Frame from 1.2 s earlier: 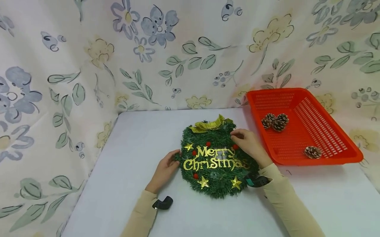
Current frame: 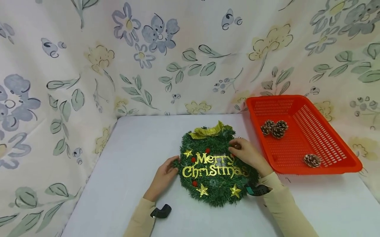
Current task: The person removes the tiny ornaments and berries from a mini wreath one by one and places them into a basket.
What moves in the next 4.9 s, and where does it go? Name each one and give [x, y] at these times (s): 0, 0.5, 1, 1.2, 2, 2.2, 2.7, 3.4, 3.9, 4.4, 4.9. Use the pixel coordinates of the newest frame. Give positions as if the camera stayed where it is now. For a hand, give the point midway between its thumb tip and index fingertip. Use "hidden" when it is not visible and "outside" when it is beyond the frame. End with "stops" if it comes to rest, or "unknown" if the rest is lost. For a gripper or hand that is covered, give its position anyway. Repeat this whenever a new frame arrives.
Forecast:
small red berry ornament: [232, 155] [232, 155] [232, 155] [232, 155] [233, 153] [233, 153] [233, 152] [234, 146] [234, 144] [235, 142] [240, 138]
right hand: [229, 147] [229, 148] [230, 152] [231, 154] [232, 154] [232, 155] [232, 153] [232, 148] [231, 146] [233, 144] [237, 139]

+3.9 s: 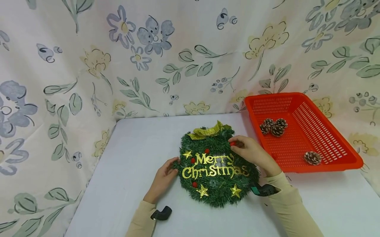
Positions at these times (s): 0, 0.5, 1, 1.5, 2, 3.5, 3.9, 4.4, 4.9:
small red berry ornament: [232, 144] [233, 142] [238, 138] [243, 134] [249, 132] [273, 126] [277, 126] [280, 127] [282, 129]
right hand: [230, 145] [232, 143] [236, 139] [242, 135] [248, 132] [272, 126] [276, 126] [280, 127] [282, 129]

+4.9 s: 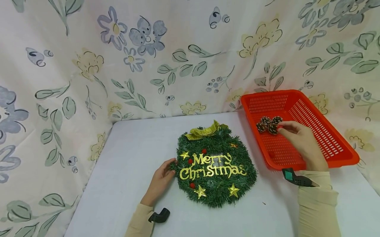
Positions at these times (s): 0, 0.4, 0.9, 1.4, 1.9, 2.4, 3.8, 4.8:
right hand: [278, 127] [278, 128] [277, 130] [276, 130] [276, 130] [273, 124] [215, 128] [202, 144]

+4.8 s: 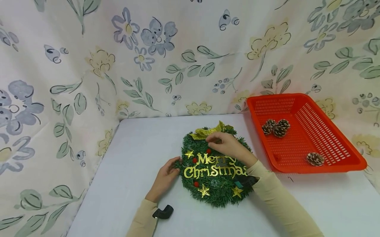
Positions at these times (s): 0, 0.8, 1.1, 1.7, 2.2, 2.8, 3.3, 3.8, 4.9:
right hand: [207, 144] [206, 149] [207, 151] [207, 152] [207, 155] [207, 156] [208, 152] [206, 153] [208, 148]

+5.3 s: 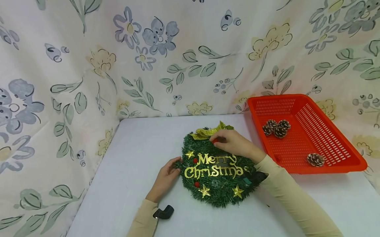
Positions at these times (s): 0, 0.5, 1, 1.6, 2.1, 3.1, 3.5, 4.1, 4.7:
small red berry ornament: [214, 141] [220, 134] [227, 129] [242, 124] [250, 121] [263, 121] [266, 120] [268, 124] [269, 129]
right hand: [212, 144] [218, 136] [225, 132] [241, 126] [249, 123] [262, 122] [265, 123] [267, 126] [269, 131]

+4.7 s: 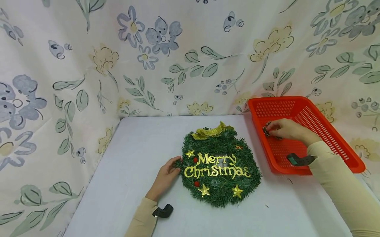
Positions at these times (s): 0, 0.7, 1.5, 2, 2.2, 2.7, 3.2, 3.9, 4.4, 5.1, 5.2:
right hand: [269, 132] [270, 131] [260, 121] [250, 117] [245, 117] [233, 117] [224, 117] [208, 123] [202, 128] [194, 137] [192, 138]

